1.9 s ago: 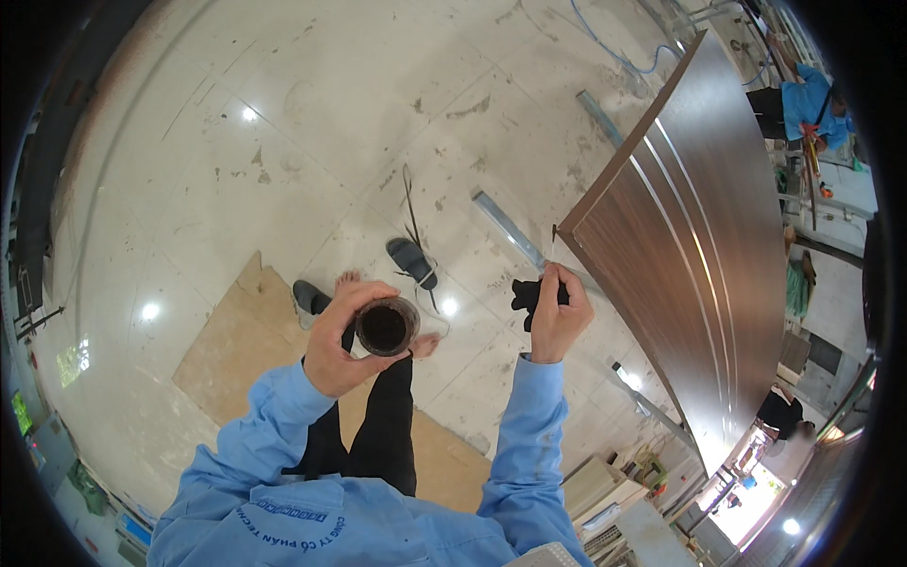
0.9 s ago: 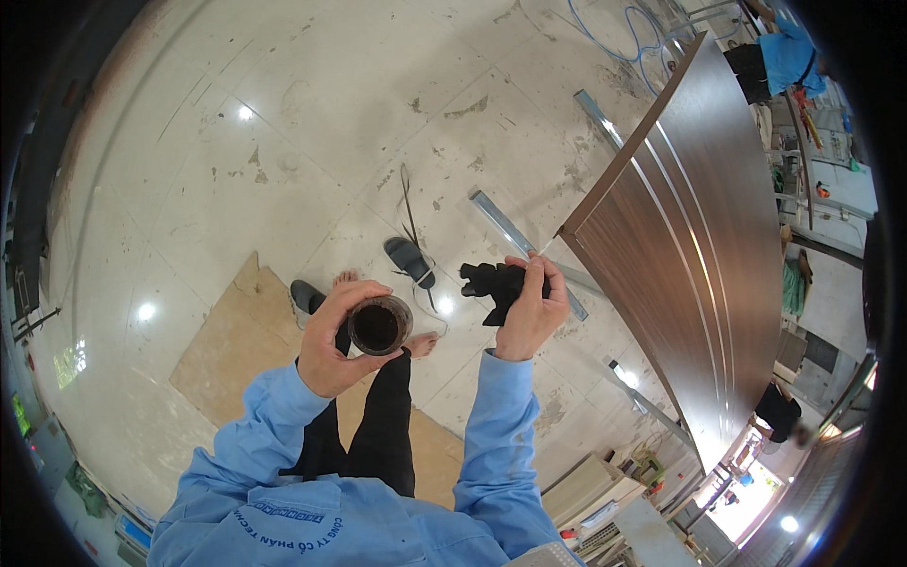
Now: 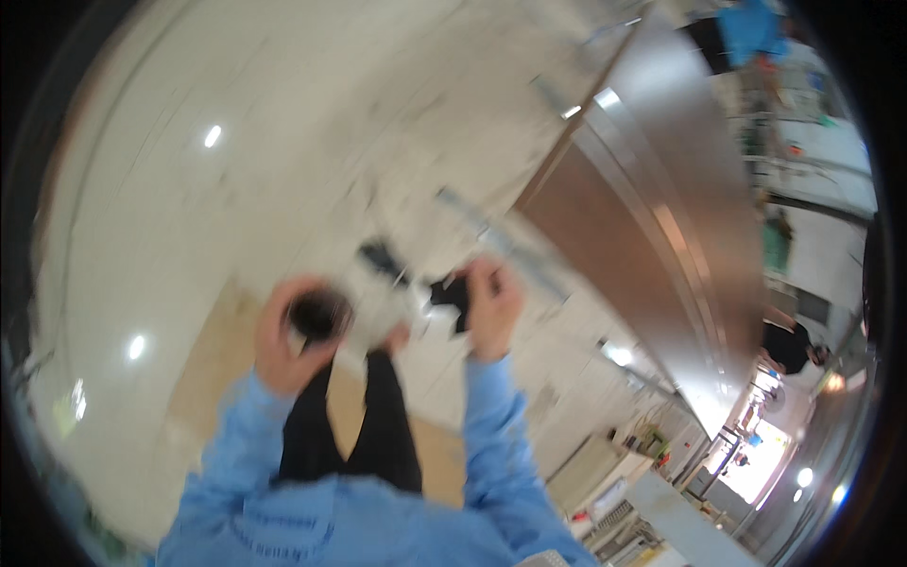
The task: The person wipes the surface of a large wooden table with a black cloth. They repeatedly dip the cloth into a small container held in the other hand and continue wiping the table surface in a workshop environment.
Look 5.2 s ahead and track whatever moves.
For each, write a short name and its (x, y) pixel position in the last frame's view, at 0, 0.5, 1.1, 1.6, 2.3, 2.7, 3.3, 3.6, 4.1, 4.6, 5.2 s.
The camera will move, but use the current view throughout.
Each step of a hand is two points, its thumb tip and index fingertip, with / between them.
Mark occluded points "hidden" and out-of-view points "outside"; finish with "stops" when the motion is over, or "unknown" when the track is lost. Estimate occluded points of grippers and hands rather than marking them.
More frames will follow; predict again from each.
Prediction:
small jar of dark stain: (319, 315) (253, 359) (232, 342) (177, 208) (169, 159) (276, 164) (294, 164) (319, 142) (320, 143) (302, 177) (312, 204)
black cloth: (452, 296) (460, 324) (433, 318) (422, 313) (381, 299) (392, 310) (358, 332) (380, 336) (400, 346) (440, 336) (476, 282)
thin touch-up brush: (485, 253) (470, 279) (429, 262) (444, 255) (413, 235) (419, 258) (403, 288) (425, 287) (444, 293) (475, 290) (505, 250)
left hand: (339, 337)/(315, 281) (286, 370)/(233, 330) (257, 359)/(216, 306) (193, 238)/(176, 174) (181, 201)/(179, 124) (279, 215)/(294, 136) (292, 210)/(321, 132) (313, 199)/(349, 109) (315, 200)/(346, 109) (301, 228)/(328, 144) (312, 237)/(338, 173)
right hand: (477, 262)/(470, 263) (473, 289)/(470, 287) (434, 280)/(429, 279) (438, 277)/(435, 276) (405, 263)/(405, 261) (409, 280)/(410, 280) (389, 305)/(390, 305) (412, 307)/(414, 305) (428, 316)/(431, 314) (464, 311)/(468, 311) (499, 268)/(502, 265)

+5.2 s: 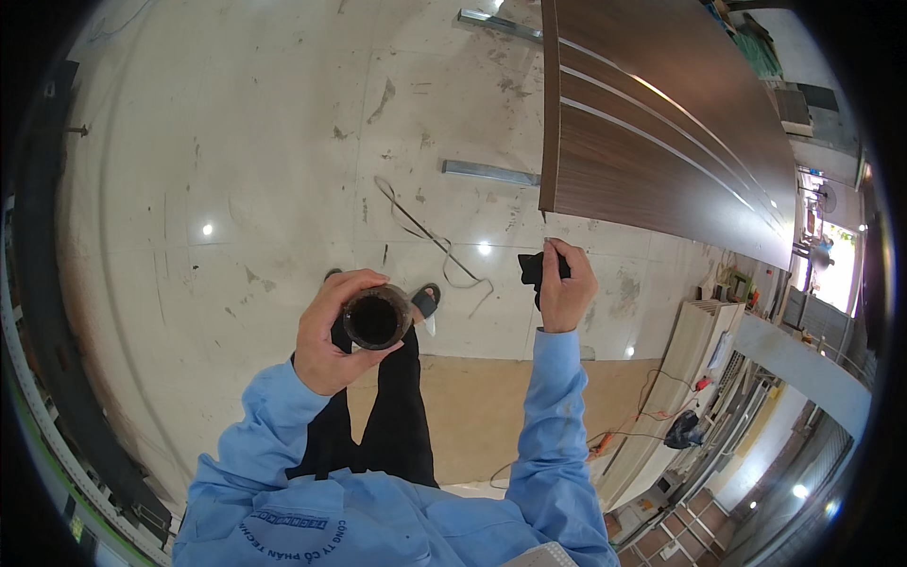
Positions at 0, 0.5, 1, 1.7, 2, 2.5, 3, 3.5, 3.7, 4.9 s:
small jar of dark stain: (377, 318) (370, 327) (372, 327) (397, 323) (406, 322) (408, 319) (386, 324) (376, 306) (370, 308) (575, 264)
black cloth: (536, 271) (525, 287) (554, 274) (585, 265) (570, 261) (657, 247) (574, 224) (629, 207) (611, 214) (677, 230)
thin touch-up brush: (546, 228) (538, 240) (584, 231) (622, 235) (612, 247) (594, 221) (566, 187) (644, 179) (619, 194) (694, 215)
left hand: (394, 340)/(379, 280) (387, 349)/(373, 292) (390, 354)/(378, 293) (414, 351)/(405, 287) (417, 350)/(414, 289) (421, 350)/(415, 284) (401, 352)/(398, 290) (396, 338)/(381, 269) (391, 339)/(377, 273) (574, 298)/(582, 229)
right hand: (549, 249)/(549, 243) (542, 262)/(544, 257) (567, 252)/(569, 248) (607, 252)/(606, 248) (602, 253)/(600, 250) (679, 254)/(677, 253) (563, 203)/(567, 204) (636, 192)/(642, 194) (611, 206)/(617, 205) (692, 228)/(694, 228)

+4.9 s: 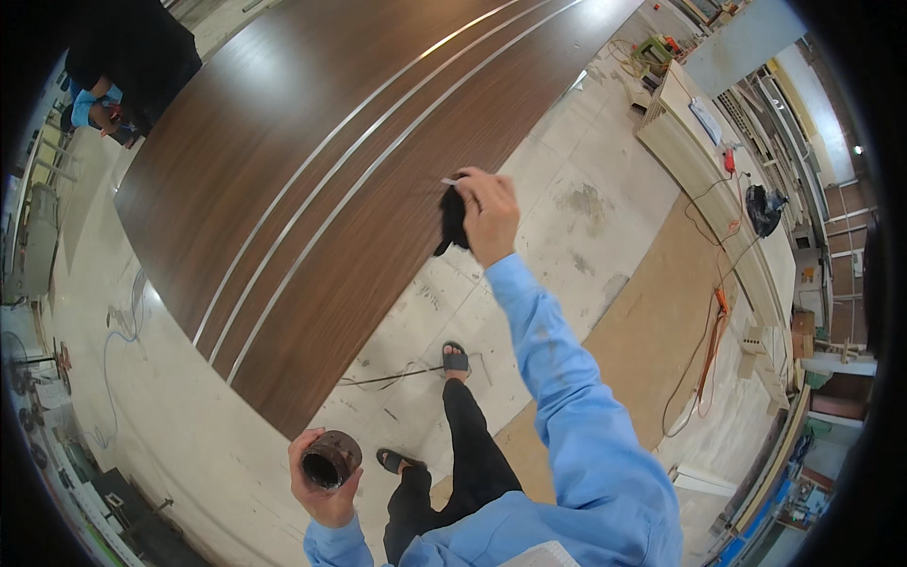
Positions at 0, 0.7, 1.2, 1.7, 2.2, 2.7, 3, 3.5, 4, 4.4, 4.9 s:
small jar of dark stain: (330, 461) (332, 409) (281, 482) (255, 551) (164, 516) (102, 442) (76, 377) (58, 339) (59, 347) (63, 359) (72, 364)
black cloth: (452, 218) (533, 146) (375, 402) (209, 518) (151, 486) (127, 407) (79, 378) (41, 385) (43, 394) (51, 397) (55, 393)
thin touch-up brush: (446, 180) (534, 122) (364, 377) (168, 480) (132, 451) (103, 373) (68, 350) (36, 355) (36, 363) (45, 370) (50, 368)
left hand: (362, 471)/(313, 434) (371, 418)/(316, 379) (313, 491)/(261, 469) (278, 561)/(234, 536) (187, 532)/(148, 502) (114, 453)/(90, 423) (87, 392)/(69, 362) (66, 356)/(52, 322) (67, 366)/(52, 331) (73, 374)/(54, 344) (83, 379)/(62, 349)
right hand: (465, 189)/(464, 186) (534, 133)/(536, 131) (372, 396)/(369, 391) (183, 493)/(180, 489) (147, 467)/(145, 464) (110, 384)/(111, 379) (69, 354)/(67, 349) (35, 364)/(32, 362) (36, 371)/(34, 373) (44, 374)/(42, 374) (49, 373)/(48, 373)

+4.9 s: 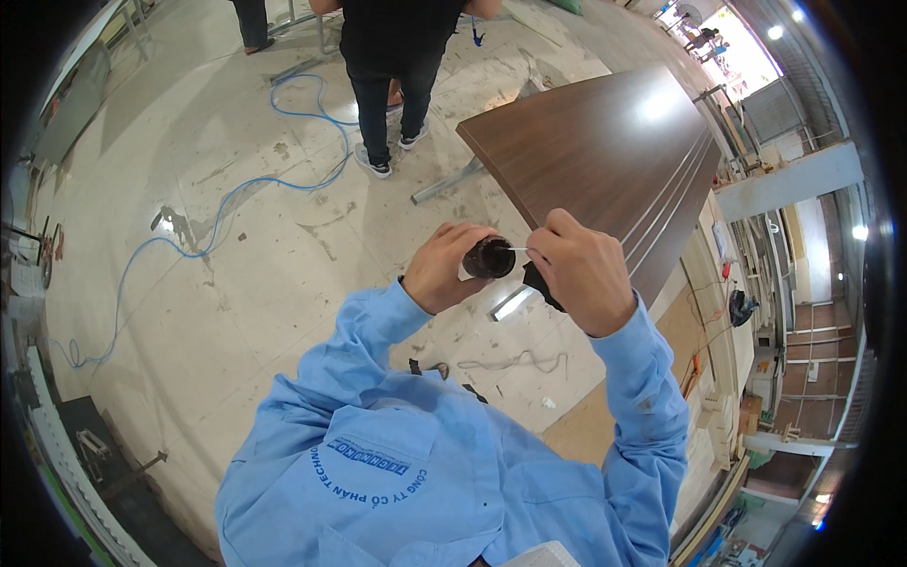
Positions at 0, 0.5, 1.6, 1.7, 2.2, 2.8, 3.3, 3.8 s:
small jar of dark stain: (489, 258) (491, 255) (509, 274) (508, 273) (526, 301) (529, 332) stops
black cloth: (539, 282) (559, 290) (560, 341) (557, 346) (565, 377) (567, 363) (566, 364) (554, 342)
thin touch-up brush: (517, 249) (539, 259) (543, 300) (540, 305) (588, 367) (587, 354) (588, 357) (573, 330)
left hand: (485, 279)/(496, 235) (492, 279)/(497, 233) (512, 299)/(524, 258) (509, 297)/(520, 255) (522, 323)/(534, 284) (523, 350)/(539, 317) (517, 354)/(538, 322) (516, 354)/(535, 321)
right hand: (543, 257)/(540, 256) (554, 262)/(558, 260) (562, 319)/(565, 315) (560, 326)/(563, 321) (580, 375)/(577, 375) (584, 362)/(581, 362) (583, 362)/(580, 362) (571, 342)/(570, 342)

